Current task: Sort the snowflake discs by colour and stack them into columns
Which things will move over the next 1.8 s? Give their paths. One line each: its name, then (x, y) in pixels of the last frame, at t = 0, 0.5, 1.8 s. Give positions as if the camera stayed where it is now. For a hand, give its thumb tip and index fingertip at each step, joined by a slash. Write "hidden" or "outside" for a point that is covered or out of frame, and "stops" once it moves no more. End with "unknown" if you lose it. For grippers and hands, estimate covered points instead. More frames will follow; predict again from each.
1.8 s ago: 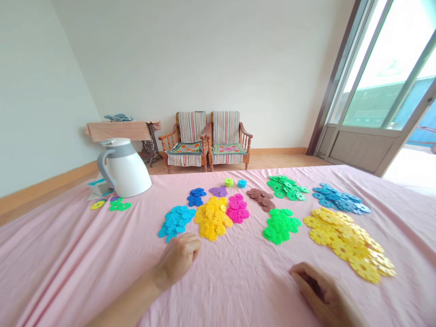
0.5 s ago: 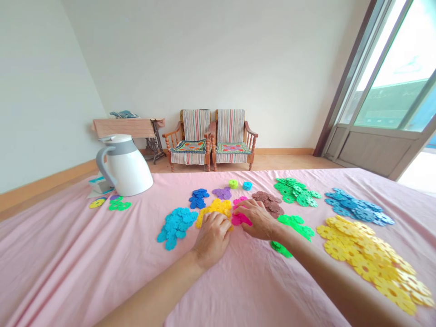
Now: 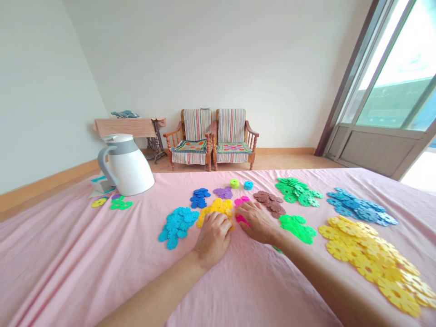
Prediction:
left hand: (231, 230)/(234, 232) (229, 229)/(235, 231) (233, 237)/(228, 252)
right hand: (242, 221)/(239, 222) (245, 228)/(239, 225) (252, 249)/(246, 255)

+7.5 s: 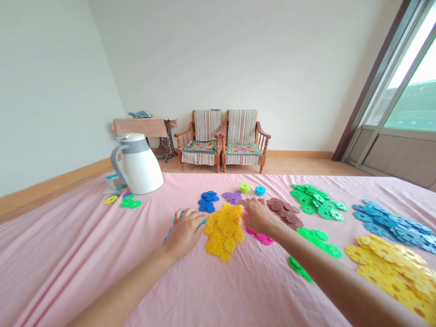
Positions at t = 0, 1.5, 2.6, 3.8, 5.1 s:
left hand: (203, 225)/(212, 218) (204, 228)/(220, 219) (206, 252)/(208, 264) (238, 191)/(242, 182) (249, 192)/(250, 188)
right hand: (246, 214)/(239, 207) (249, 219)/(235, 213) (250, 262)/(239, 264) (260, 190)/(259, 186) unknown

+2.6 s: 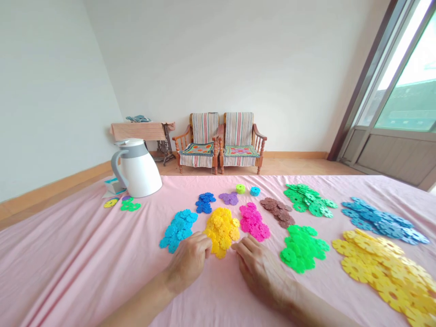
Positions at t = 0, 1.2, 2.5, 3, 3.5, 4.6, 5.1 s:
stack of lime green discs: (240, 189) (240, 189) (246, 187) (242, 186) (252, 187) stops
stack of light blue discs: (255, 191) (255, 190) hidden hidden (262, 188) stops
left hand: (203, 250)/(205, 261) (234, 191)/(238, 183) (245, 193)/(246, 189) (241, 194)/(241, 189) (251, 195)/(248, 190) (214, 232)/(217, 237) (211, 222)/(215, 225)
right hand: (244, 258)/(234, 260) (255, 191)/(254, 186) unknown

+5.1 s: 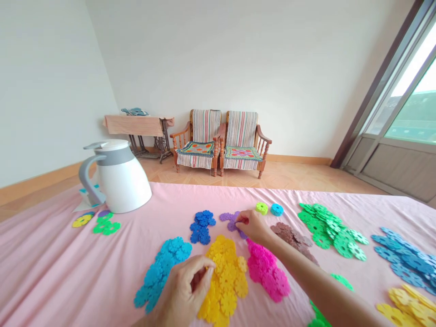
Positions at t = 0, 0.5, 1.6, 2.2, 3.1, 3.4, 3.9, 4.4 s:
purple snowflake disc: (225, 217) (227, 215) (232, 215) (235, 216) (227, 207) stops
purple snowflake disc: hidden hidden hidden hidden (226, 218) (226, 218) (227, 217) (226, 203)
left hand: (210, 269)/(215, 274) (225, 219)/(228, 218) (236, 219)/(235, 219) (235, 223)/(239, 220) (225, 212)/(225, 209) (222, 209)/(224, 206) (225, 222)/(230, 220) (224, 208)/(227, 205)
right hand: (240, 224)/(237, 225) (243, 213)/(243, 215) (244, 222)/(242, 223) (256, 225)/(252, 222) (268, 238)/(262, 237) (268, 239)/(262, 237) (273, 237)/(267, 237) (273, 237)/(267, 237)

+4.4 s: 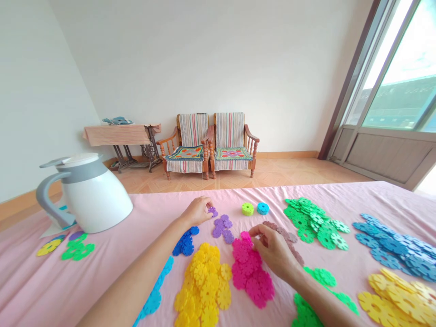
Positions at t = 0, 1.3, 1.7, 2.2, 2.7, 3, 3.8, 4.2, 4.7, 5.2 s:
purple snowflake disc: hidden (217, 232) (217, 232) (216, 231) (208, 209) (210, 212) hidden hidden hidden hidden
purple snowflake disc: hidden hidden hidden hidden hidden (218, 228) (219, 228) (207, 208) (210, 211) hidden
left hand: (210, 214)/(213, 211) (207, 218)/(211, 215) (213, 224)/(213, 219) (217, 236)/(217, 231) (209, 214)/(210, 210) (209, 216)/(212, 214) (219, 233)/(221, 227) (210, 213)/(210, 209) (210, 216)/(213, 213) (220, 230)/(223, 228)

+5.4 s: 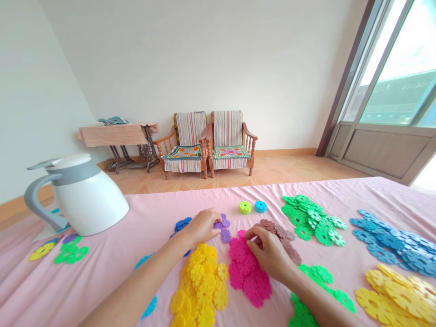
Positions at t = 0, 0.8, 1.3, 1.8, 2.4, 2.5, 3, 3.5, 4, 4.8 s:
purple snowflake disc: (218, 224) (207, 212) hidden hidden hidden hidden hidden hidden hidden hidden
purple snowflake disc: hidden (215, 222) (215, 222) (214, 224) (213, 229) (211, 224) (207, 210) stops
left hand: (217, 230)/(222, 228) (206, 215)/(209, 214) (215, 226)/(219, 224) (213, 229)/(216, 226) (211, 232)/(215, 228) (209, 227)/(213, 222) (207, 214)/(209, 212) (201, 213)/(205, 208) (202, 216)/(208, 207) (178, 306)/(185, 303)
right hand: (252, 243)/(247, 244) (252, 242)/(246, 243) (252, 242)/(246, 243) (252, 242)/(247, 243) (252, 242)/(247, 244) (252, 242)/(247, 244) (252, 242)/(246, 243) (252, 242)/(246, 243) (253, 239)/(247, 241) (227, 227)/(229, 225)

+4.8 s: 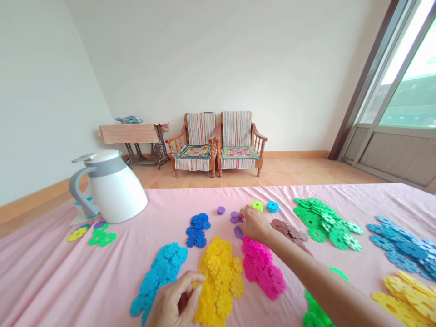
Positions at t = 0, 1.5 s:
left hand: (198, 289)/(204, 288) (197, 259)/(205, 258)
right hand: (240, 223)/(241, 221) (226, 206)/(227, 204)

